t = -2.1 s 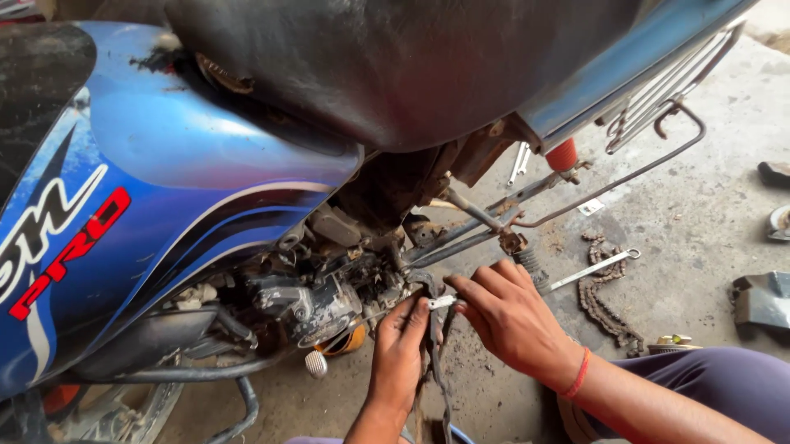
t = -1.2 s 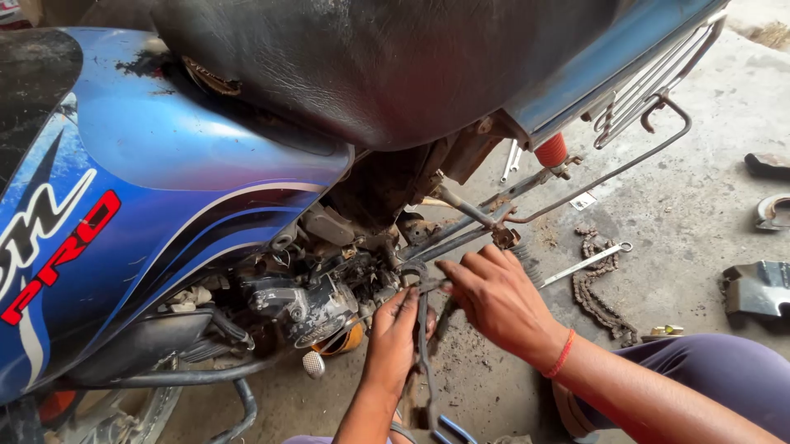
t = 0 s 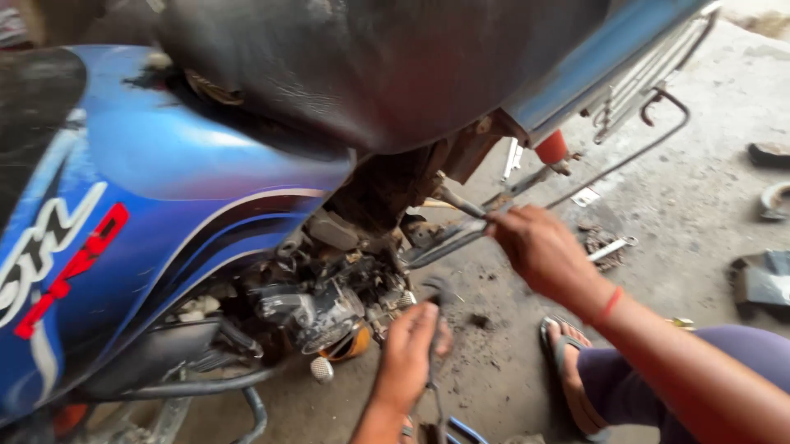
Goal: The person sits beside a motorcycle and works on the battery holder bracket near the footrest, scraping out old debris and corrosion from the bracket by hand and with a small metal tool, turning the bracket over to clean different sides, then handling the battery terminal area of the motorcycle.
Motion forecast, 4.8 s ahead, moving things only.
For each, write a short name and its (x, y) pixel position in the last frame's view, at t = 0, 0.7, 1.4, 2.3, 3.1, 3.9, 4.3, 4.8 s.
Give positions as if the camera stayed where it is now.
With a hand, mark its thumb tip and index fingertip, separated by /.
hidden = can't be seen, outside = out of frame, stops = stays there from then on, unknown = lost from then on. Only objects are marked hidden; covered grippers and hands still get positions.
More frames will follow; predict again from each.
black U-shaped bracket: (433, 354) (435, 315) (425, 327) (447, 322) (464, 320) (428, 331) stops
thin flat metal scraper blade: (483, 224) (441, 292) (407, 304) (427, 289) (447, 279) (434, 307) (448, 281) (465, 272)
left hand: (430, 307)/(445, 331) (438, 308)/(427, 287) (360, 315)/(411, 274) (467, 330)/(435, 288) (470, 326)/(466, 319) (434, 316)/(433, 312) (454, 314)/(431, 319) (447, 319)/(429, 313)
right hand: (494, 231)/(496, 224) (452, 301)/(457, 285) (439, 325)/(417, 302) (462, 311)/(430, 287) (458, 298)/(443, 283) (460, 324)/(439, 308) (467, 296)/(463, 285) (484, 284)/(493, 284)

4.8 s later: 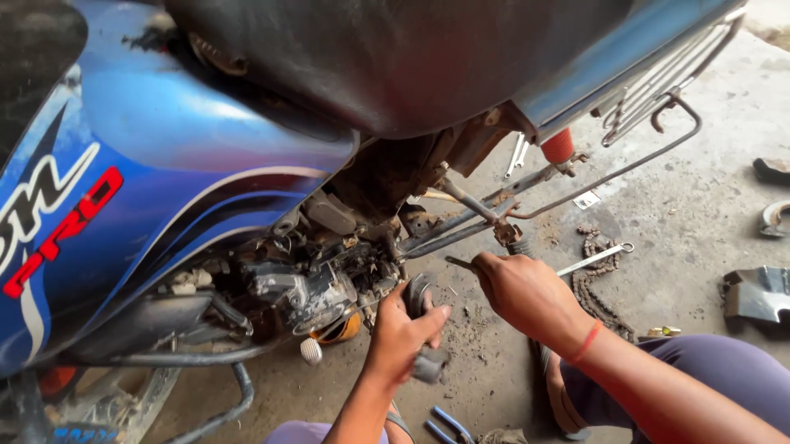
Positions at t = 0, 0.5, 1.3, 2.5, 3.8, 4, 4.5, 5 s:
black U-shaped bracket: (426, 323) (422, 327) (403, 340) (414, 324) (389, 301) (394, 309) (411, 304) (424, 326)
thin flat metal scraper blade: (465, 265) (443, 290) (454, 333) (431, 318) (444, 309) (436, 322) (443, 301) (441, 260)
left hand: (445, 311)/(428, 304) (446, 315)/(430, 307) (389, 275)/(398, 285) (399, 276)/(419, 296) (356, 270)/(383, 273) (354, 274)/(395, 280) (384, 272)/(417, 270) (415, 283)/(417, 304)
right hand: (484, 279)/(493, 279) (465, 302)/(471, 291) (442, 335)/(445, 315) (441, 329)/(438, 315) (438, 328)/(440, 317) (426, 347)/(424, 338) (439, 332)/(449, 324) (451, 271)/(453, 264)

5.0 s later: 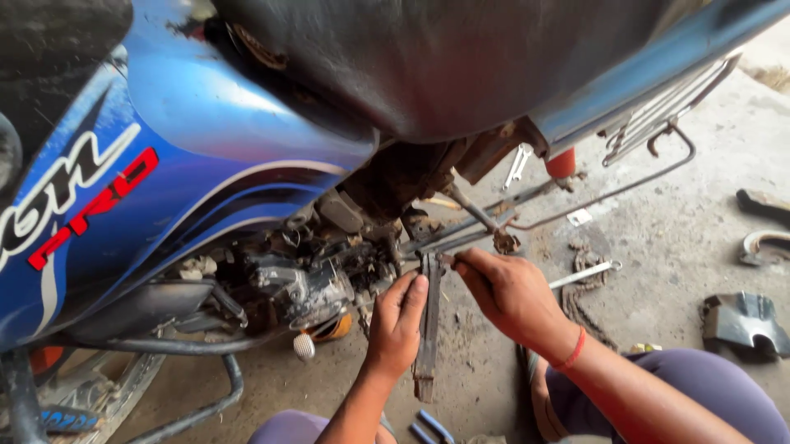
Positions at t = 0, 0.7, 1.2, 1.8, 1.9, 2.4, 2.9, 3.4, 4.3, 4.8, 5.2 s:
black U-shaped bracket: (428, 323) (423, 309) (412, 306) (409, 309) (410, 304) (428, 316) (425, 310) (430, 325) (414, 312) (421, 325) (426, 330)
thin flat metal scraper blade: (451, 259) (443, 266) (429, 313) (428, 322) (428, 322) (429, 321) (430, 321) (456, 261) (444, 309) (440, 314) (464, 282)
left hand: (422, 280)/(422, 301) (411, 264)/(422, 272) (398, 259)/(417, 268) (394, 261)/(414, 262) (392, 263)/(415, 259) (414, 263)/(441, 268) (411, 260)/(428, 278) (418, 275)/(430, 292) (400, 273)/(410, 274) (415, 277)/(423, 281) (427, 284)/(431, 290)
right hand: (460, 269)/(461, 264) (449, 286)/(449, 282) (445, 316)/(444, 310) (443, 316)/(444, 314) (442, 322)/(447, 318) (454, 294)/(462, 295) (435, 337)/(449, 332) (466, 278)/(458, 263) (455, 318)/(454, 297) (456, 321)/(455, 309) (471, 302)/(472, 298)

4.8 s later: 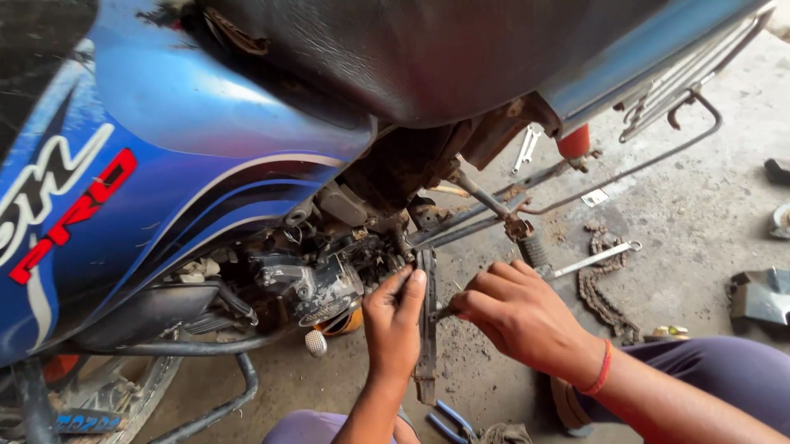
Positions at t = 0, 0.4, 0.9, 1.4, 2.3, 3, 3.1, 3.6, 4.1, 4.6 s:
black U-shaped bracket: (427, 323) (432, 328) (428, 328) (426, 324) (386, 283) (407, 284) (413, 286) (396, 283) (407, 286) (425, 294)
thin flat metal scraper blade: (446, 312) (469, 278) (473, 268) (477, 248) (434, 307) (433, 290) (427, 286) (415, 292) (420, 292) (446, 294)
left hand: (419, 274)/(427, 278) (432, 281)/(437, 287) (426, 277)/(433, 275) (428, 273)/(437, 272) (337, 308)/(390, 257) (367, 306)/(408, 251) (365, 305)/(409, 250) (355, 310)/(396, 254) (359, 311)/(406, 251) (368, 302)/(417, 249)
right hand: (462, 319)/(461, 306) (478, 299)/(479, 294) (488, 277)/(489, 273) (485, 268)/(490, 264) (470, 335)/(441, 312) (458, 305)/(437, 287) (461, 299)/(440, 281) (451, 321)/(431, 298) (457, 317)/(431, 296) (477, 313)/(446, 289)

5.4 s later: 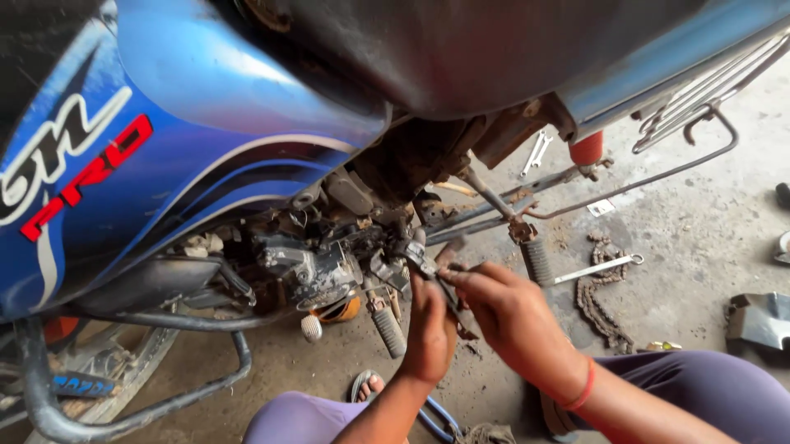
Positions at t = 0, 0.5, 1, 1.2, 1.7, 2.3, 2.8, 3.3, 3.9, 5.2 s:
black U-shaped bracket: (432, 279) (433, 285) (436, 271) (434, 278) (441, 271) (447, 288) (436, 303) (444, 338) (429, 340) (412, 294)
thin flat metal scraper blade: (434, 271) (438, 279) (453, 282) (458, 280) (450, 284) (477, 269) (461, 291) (457, 282) (470, 304) (474, 336)
left hand: (430, 281)/(423, 236) (440, 286)/(449, 258) (449, 286)/(455, 290) (450, 284)/(439, 304) (465, 294)/(461, 283) (479, 305)/(449, 305) (420, 272)/(432, 263) (447, 290)/(449, 289) (455, 294)/(462, 299) (382, 250)/(409, 244)
right hand: (470, 298)/(445, 273) (473, 299)/(450, 278) (479, 301)/(465, 287) (476, 297)/(468, 285) (480, 304)/(473, 292) (489, 287)/(489, 280) (488, 305)/(484, 296) (486, 294)/(481, 285) (501, 309)/(487, 302) (450, 328)/(433, 322)

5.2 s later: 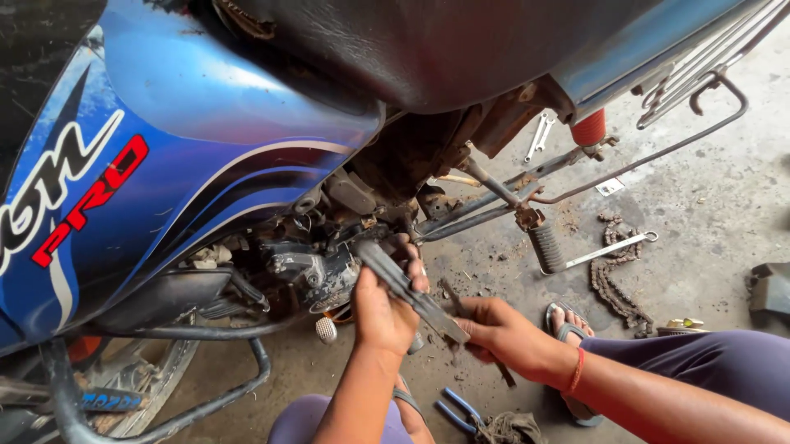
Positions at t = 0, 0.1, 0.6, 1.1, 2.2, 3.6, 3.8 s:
black U-shaped bracket: (410, 292) (411, 283) (407, 258) (397, 260) (342, 279) (416, 275) (402, 270)
thin flat metal scraper blade: (475, 331) (480, 311) (454, 293) (456, 318) (439, 333) (429, 304) (427, 320)
left hand: (377, 250)/(404, 242) (360, 259)/(389, 244) (405, 260)/(406, 235) (379, 253)/(395, 230) (318, 284)/(337, 233) (397, 246)/(420, 256) (380, 246)/(404, 252)
right hand: (451, 324)/(434, 319) (453, 309)/(447, 307) (460, 305)/(452, 293) (463, 328)/(463, 310) (455, 347)/(449, 337) (446, 306)/(440, 298) (444, 324)/(438, 315)

